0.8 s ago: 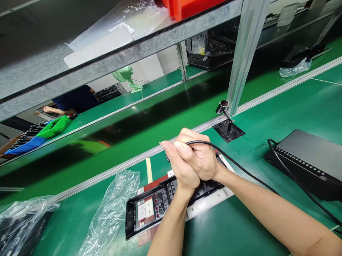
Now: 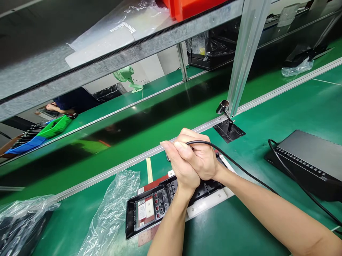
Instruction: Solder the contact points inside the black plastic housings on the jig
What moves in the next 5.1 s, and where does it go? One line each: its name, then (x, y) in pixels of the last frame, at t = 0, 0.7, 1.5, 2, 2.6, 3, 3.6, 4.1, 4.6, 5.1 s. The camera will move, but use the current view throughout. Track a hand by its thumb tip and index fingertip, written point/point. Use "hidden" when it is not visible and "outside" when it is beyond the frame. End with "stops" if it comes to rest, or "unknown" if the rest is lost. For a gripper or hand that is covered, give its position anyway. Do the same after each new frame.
corded soldering iron with yellow handle: (187, 148) (191, 148) (189, 159) (185, 161) (183, 163) (182, 162) (181, 162) (182, 162) (182, 163) (181, 164)
left hand: (167, 141)/(187, 155) (171, 141)/(198, 149) (176, 204)/(165, 179) (179, 212)/(157, 185) (182, 209)/(163, 183) (180, 208)/(163, 183) (178, 205)/(161, 182) (178, 205)/(162, 182) unknown
right hand: (176, 144)/(172, 159) (180, 142)/(174, 156) (182, 138)/(187, 155) (184, 132)/(188, 154) (178, 135)/(185, 155) (178, 134)/(184, 156) (176, 134)/(184, 155) (177, 136)/(184, 155) (177, 137)/(185, 158) (176, 140)/(184, 158)

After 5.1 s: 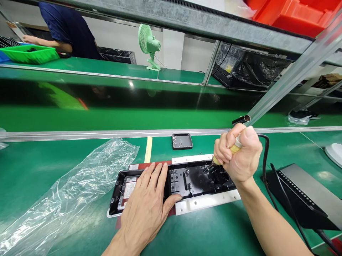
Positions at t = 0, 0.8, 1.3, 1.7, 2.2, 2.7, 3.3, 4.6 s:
left hand: (180, 194)/(167, 166) (179, 193)/(167, 165) (179, 193)/(167, 166) (179, 193)/(167, 166) (178, 191)/(170, 165) (191, 192)/(179, 161) (198, 194)/(183, 159) (196, 192)/(188, 160)
right hand: (248, 122)/(233, 146) (254, 123)/(234, 147) (248, 125)/(235, 148) (246, 127)/(236, 150) (244, 125)/(234, 148) (241, 124)/(232, 147) (245, 121)/(231, 148) (235, 125)/(228, 152)

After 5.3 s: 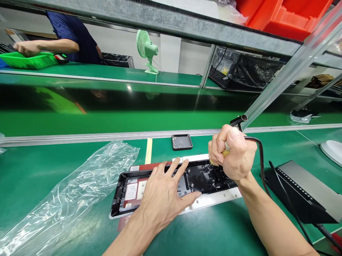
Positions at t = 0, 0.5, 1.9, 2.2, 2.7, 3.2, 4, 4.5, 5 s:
corded soldering iron with yellow handle: (226, 152) (225, 152) (226, 151) (226, 150) (228, 149) (230, 150) (231, 152) (235, 152) (274, 155)
right hand: (229, 125)/(225, 151) (228, 125)/(224, 151) (228, 125)/(223, 148) (227, 125)/(223, 147) (237, 122)/(230, 148) (239, 123)/(233, 148) (239, 124)/(235, 150) (233, 126)/(235, 149) (299, 122)/(282, 153)

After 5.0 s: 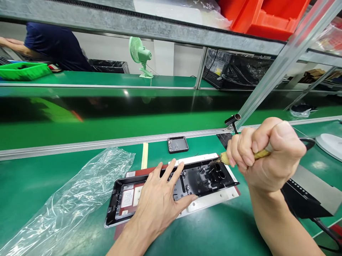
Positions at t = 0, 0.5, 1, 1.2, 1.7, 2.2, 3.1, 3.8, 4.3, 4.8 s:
corded soldering iron with yellow handle: (256, 154) (266, 171) (229, 177) (225, 178) (214, 180) (239, 172) (247, 171) (213, 175) (202, 172) (198, 177)
left hand: (192, 194)/(183, 162) (185, 205)/(171, 165) (183, 211)/(167, 171) (183, 208)/(167, 171) (185, 212)/(166, 171) (182, 211)/(166, 171) (180, 209)/(168, 171) (181, 207)/(166, 171) (181, 206)/(166, 171) (172, 193)/(179, 166)
right hand: (275, 121)/(265, 151) (302, 129)/(282, 175) (231, 140)/(236, 173) (225, 143)/(232, 174) (217, 148)/(225, 176) (246, 135)/(244, 167) (251, 139)/(249, 173) (214, 141)/(215, 174) (197, 142)/(200, 168) (192, 149)/(174, 156)

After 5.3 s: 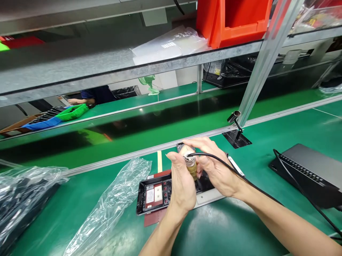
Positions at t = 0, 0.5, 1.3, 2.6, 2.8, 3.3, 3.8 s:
left hand: (171, 152)/(199, 163) (174, 148)/(198, 168) (175, 148)/(198, 171) (178, 150)/(200, 173) (177, 151)/(199, 172) (177, 149)/(199, 169) (175, 148)/(198, 166)
right hand: (198, 157)/(184, 144) (218, 173)/(215, 167) (218, 174)/(216, 175) (219, 175)/(219, 179) (219, 175)/(219, 179) (216, 167)/(217, 168) (220, 179)/(218, 172)

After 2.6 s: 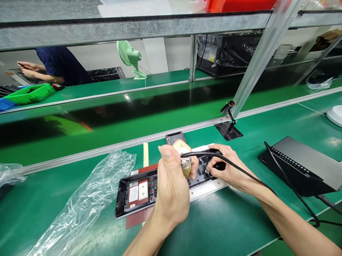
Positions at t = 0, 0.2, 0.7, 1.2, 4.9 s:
corded soldering iron with yellow handle: (185, 166) (186, 166) (185, 166) (183, 164) (178, 161)
left hand: (164, 144)/(192, 170) (162, 144)/(191, 170) (162, 142)/(191, 166) (159, 140)/(189, 163) (155, 135)/(176, 135)
right hand: (211, 168)/(211, 172) (211, 167)/(210, 171) (209, 160)/(209, 161) (216, 177)/(213, 168) (169, 143)/(148, 148)

